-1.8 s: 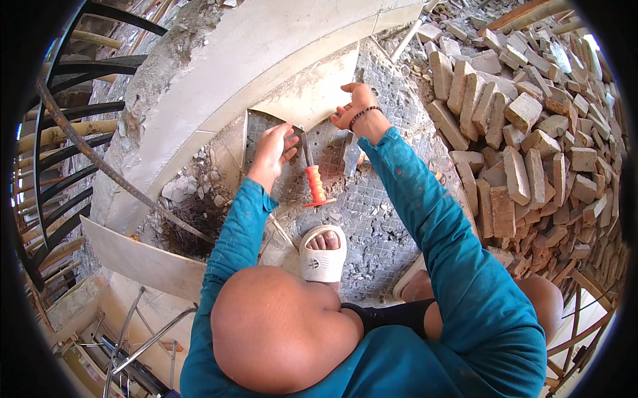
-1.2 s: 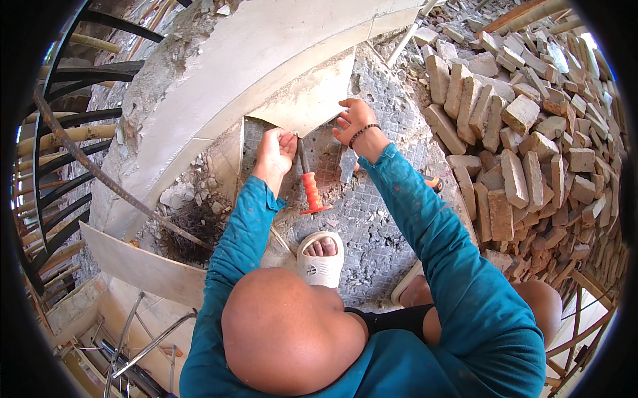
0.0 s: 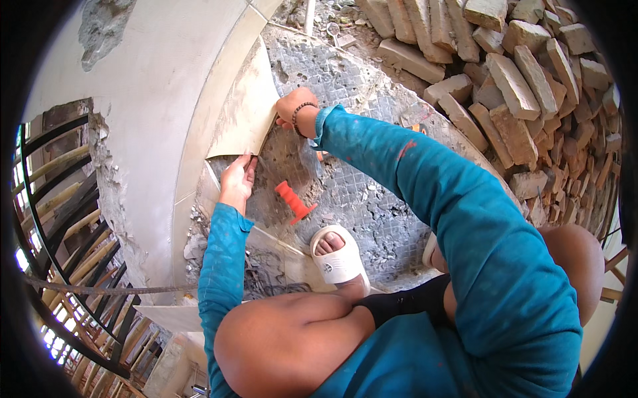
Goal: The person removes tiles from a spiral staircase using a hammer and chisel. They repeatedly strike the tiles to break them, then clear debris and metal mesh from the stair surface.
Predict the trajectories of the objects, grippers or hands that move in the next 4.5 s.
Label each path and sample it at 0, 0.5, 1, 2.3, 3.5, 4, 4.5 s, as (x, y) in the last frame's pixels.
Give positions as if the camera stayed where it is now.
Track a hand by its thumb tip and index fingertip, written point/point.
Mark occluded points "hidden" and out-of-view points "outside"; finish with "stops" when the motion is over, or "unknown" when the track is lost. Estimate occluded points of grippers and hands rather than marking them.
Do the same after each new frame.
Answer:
chisel with orange handle and guard: (288, 195) (288, 195) (288, 195) (292, 187) (309, 205) stops
hammer with orange and black handle: (316, 156) (316, 156) (334, 149) (250, 155) (250, 195) stops
large beige tile piece: (246, 112) (248, 111) (250, 113) (241, 135) stops
narrow triangular beige tile shard: hidden hidden hidden (254, 81) (261, 85) (279, 68) (279, 50)
left hand: (247, 150)/(247, 151) (251, 148)/(253, 151) (258, 147)/(259, 155) (306, 190)/(290, 186) (266, 150)/(241, 151) (263, 156)/(251, 150) (248, 141)/(230, 138)
right hand: (278, 105)/(282, 112) (287, 101)/(294, 107) (364, 157)/(361, 134) (309, 114)/(312, 119) (278, 96)/(273, 72) (309, 70)/(301, 62) (283, 74)/(300, 44)

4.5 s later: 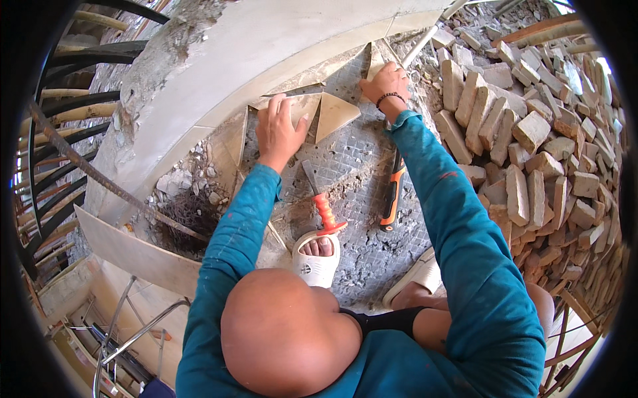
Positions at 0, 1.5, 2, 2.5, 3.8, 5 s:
large beige tile piece: (297, 107) (273, 152) (255, 153) (265, 145) hidden (445, 291)
narrow triangular beige tile shard: (376, 65) (314, 127) (316, 145) (353, 171) (448, 332) hidden
small triangular beige tile shard: (334, 114) (322, 156) (328, 175) (336, 179) (457, 326) hidden
left hand: (303, 117)/(290, 103) (286, 159)/(283, 137) (275, 165)/(264, 146) (262, 133)/(245, 126) (309, 67)/(301, 41) (477, 263)/(467, 248)
right hand: (363, 84)/(389, 71) (323, 141)/(331, 120) (324, 162)/(327, 140) (344, 175)/(348, 162) (451, 332)/(448, 324) (449, 305)/(446, 296)

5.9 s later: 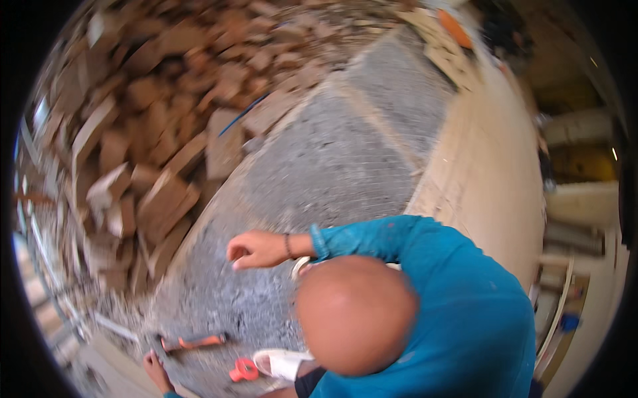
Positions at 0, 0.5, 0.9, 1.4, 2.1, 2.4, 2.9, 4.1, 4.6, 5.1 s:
chisel with orange handle and guard: (243, 370) (243, 370) (239, 369) (228, 372) (199, 376) (202, 379) (197, 375) (195, 376) (190, 368) (195, 369)
left hand: (150, 348)/(154, 353) (214, 358)/(222, 363) (230, 369)/(244, 374) (225, 365)/(234, 360) (188, 376)/(192, 372) (189, 379)/(191, 375) (186, 374)/(189, 368) (182, 373)/(187, 369) (177, 366)/(181, 363) (188, 363)/(187, 361)
right hand: (237, 269)/(235, 261) (276, 302)/(271, 293) (247, 349)/(236, 342) (252, 370)/(238, 364) (206, 342)/(191, 330) (206, 340)/(189, 330) stops

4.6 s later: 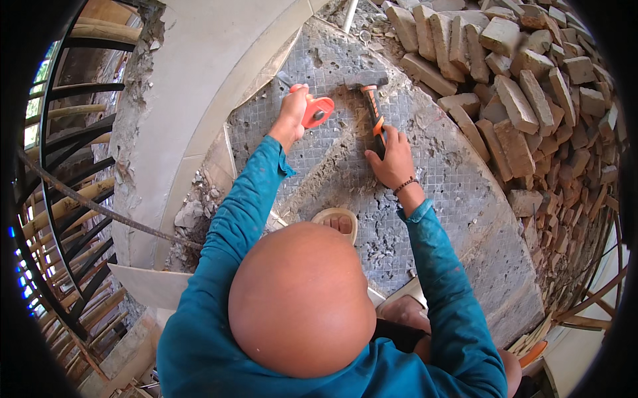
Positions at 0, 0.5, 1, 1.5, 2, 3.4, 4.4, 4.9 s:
chisel with orange handle and guard: (310, 104) (303, 111) (304, 106) (304, 104) (305, 103) (306, 85) (313, 89) (311, 78)
hammer with orange and black handle: (376, 118) (375, 120) (376, 120) (375, 121) (374, 121) (367, 108) stops
left hand: (306, 83)/(310, 91) (307, 100)/(307, 98) (309, 92)/(308, 103) (302, 87)/(301, 91) (307, 86)/(306, 92) (311, 80)/(312, 84) (315, 79)/(317, 84) (312, 73)/(315, 75)
right hand: (370, 153)/(385, 128) (372, 152)/(386, 129) (372, 152)/(386, 128) (372, 153)/(386, 128) (374, 145)/(388, 123) (314, 98)/(321, 80) (320, 100)/(332, 79) (320, 85)/(329, 66)

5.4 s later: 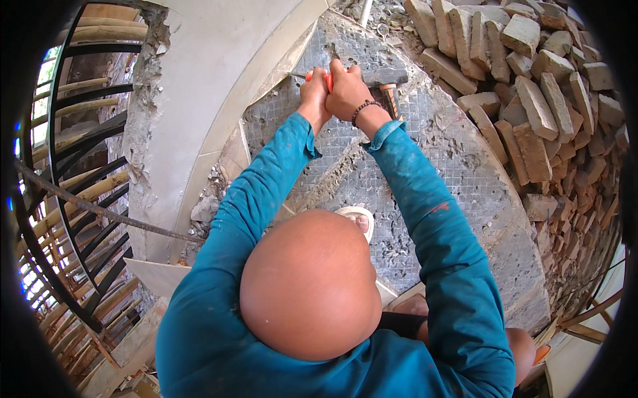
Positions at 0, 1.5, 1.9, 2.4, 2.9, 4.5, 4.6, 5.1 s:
chisel with orange handle and guard: (321, 79) (383, 70) (338, 145) (324, 116) (307, 109) (294, 63) (299, 61) (307, 68)
hammer with orange and black handle: (391, 103) (391, 103) (391, 103) (391, 103) (391, 103) (346, 93) (360, 78) (351, 88)
left hand: (326, 73)/(329, 75) (391, 49)/(393, 60) (342, 121)/(351, 131) (315, 102)/(322, 103) (298, 93)/(303, 93) (279, 55)/(291, 45) (278, 57)/(290, 46) (290, 57)/(303, 52)
right hand: (329, 87)/(333, 71) (368, 88)/(400, 68) (339, 167)/(347, 134) (359, 137)/(375, 105) (396, 142)/(415, 123) (340, 127)/(344, 123) (344, 120)/(347, 115) (347, 126)/(351, 122)

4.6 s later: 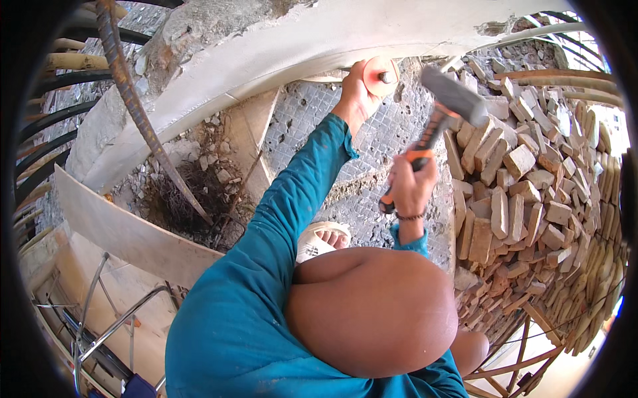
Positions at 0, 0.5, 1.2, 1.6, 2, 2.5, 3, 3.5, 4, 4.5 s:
chisel with orange handle and guard: (376, 76) (375, 86) (364, 81) (359, 84) (360, 80) (361, 116) (350, 78) (348, 80) (347, 85) (351, 127)
hammer with orange and black handle: (430, 134) (406, 130) (500, 175) (398, 139) (501, 195) (422, 158) (522, 235) (418, 145) (396, 143) (422, 184)
left hand: (365, 59)/(378, 58) (371, 66)/(382, 71) (351, 61)/(362, 64) (357, 68)/(370, 70) (347, 61)/(357, 62) (356, 92)/(369, 99) (337, 61)/(349, 60) (338, 62)/(348, 62) (340, 66)/(351, 67) (355, 107)/(353, 111)
right hand: (401, 156)/(406, 155) (387, 157)/(391, 156) (444, 170)/(456, 169) (380, 164)/(384, 163) (434, 168)/(453, 165) (397, 180)/(401, 178) (468, 193)/(487, 192) (390, 167)/(396, 167) (376, 166)/(381, 167) (398, 198)/(401, 197)

